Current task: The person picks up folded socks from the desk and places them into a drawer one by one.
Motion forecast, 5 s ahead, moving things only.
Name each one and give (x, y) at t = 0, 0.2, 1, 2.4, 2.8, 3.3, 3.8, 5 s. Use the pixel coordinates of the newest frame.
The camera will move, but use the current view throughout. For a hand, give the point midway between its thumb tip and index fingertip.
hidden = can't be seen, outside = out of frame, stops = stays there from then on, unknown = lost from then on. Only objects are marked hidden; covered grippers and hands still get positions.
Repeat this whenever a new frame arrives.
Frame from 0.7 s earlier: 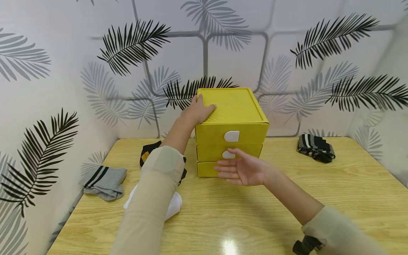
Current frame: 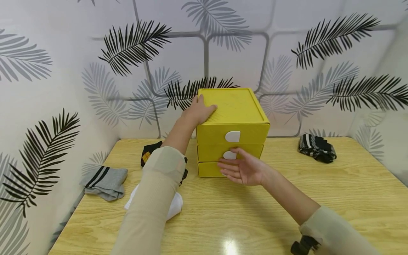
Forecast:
yellow drawer with white handle: (230, 152) (230, 155) (233, 168) (237, 181) (237, 185) (236, 183) stops
right hand: (225, 153) (225, 156) (230, 176) (234, 200) (235, 208) (233, 204) (233, 203) (302, 145)

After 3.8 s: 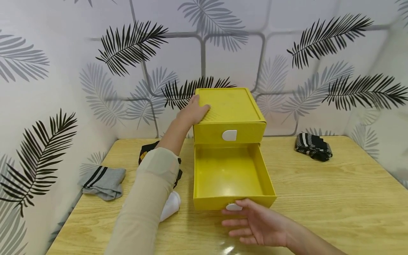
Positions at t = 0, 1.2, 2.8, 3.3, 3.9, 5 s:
black socks with white stripes: (314, 147) (310, 145) hidden (306, 169) (300, 167) (300, 161)
right hand: (230, 201) (298, 144) unknown

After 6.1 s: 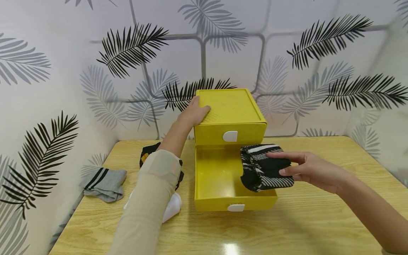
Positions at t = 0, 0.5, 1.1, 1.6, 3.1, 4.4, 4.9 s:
black socks with white stripes: (266, 168) (250, 175) (247, 177) stops
white socks with black stripes: (170, 205) (170, 205) (170, 205) (170, 205) (170, 205) (179, 179) (178, 179)
right hand: (271, 160) (251, 168) (248, 173) (256, 149) (241, 103) unknown

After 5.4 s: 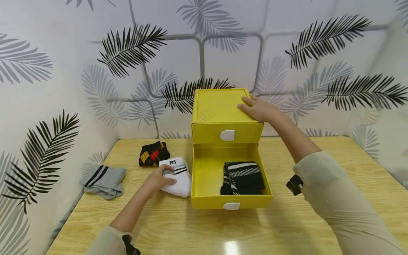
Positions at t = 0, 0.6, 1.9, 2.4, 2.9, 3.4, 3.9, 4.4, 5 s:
white socks with black stripes: (176, 177) (173, 174) (205, 170) (216, 171) (218, 172) (215, 174) stops
left hand: (179, 171) (172, 168) (196, 163) (211, 164) (209, 164) (205, 172) (212, 166) (242, 198) (239, 200)

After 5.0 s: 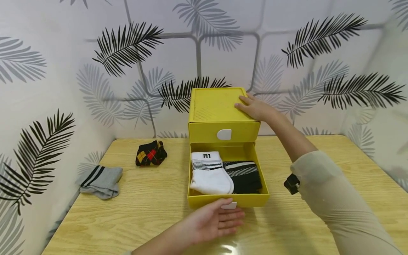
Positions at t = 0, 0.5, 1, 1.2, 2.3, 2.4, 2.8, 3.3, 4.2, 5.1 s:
yellow drawer with white handle: (228, 181) (225, 176) (225, 168) (225, 165) (222, 151) stops
yellow drawer with white handle: hidden hidden hidden hidden (225, 167) (225, 167) (221, 167) (221, 170) (222, 180) (223, 187)
left hand: (235, 199) (231, 188) (231, 175) (232, 170) (228, 154) (228, 157) (225, 167) (225, 169) (228, 187) (231, 202)

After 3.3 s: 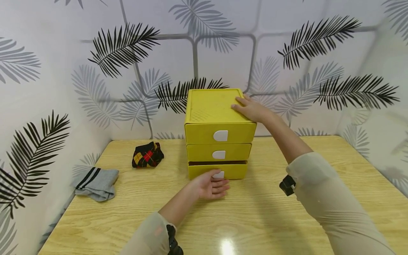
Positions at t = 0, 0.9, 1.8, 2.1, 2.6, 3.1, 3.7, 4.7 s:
yellow drawer with white handle: (218, 171) (219, 181) (220, 189) (222, 191) stops
black, red and yellow argyle socks: (148, 155) (148, 155) (148, 155) (148, 155) (148, 155) (148, 155) (151, 155) (156, 161)
left hand: (222, 170) (225, 188) (228, 203) (228, 207) (228, 213) (222, 209) (156, 143) (158, 157)

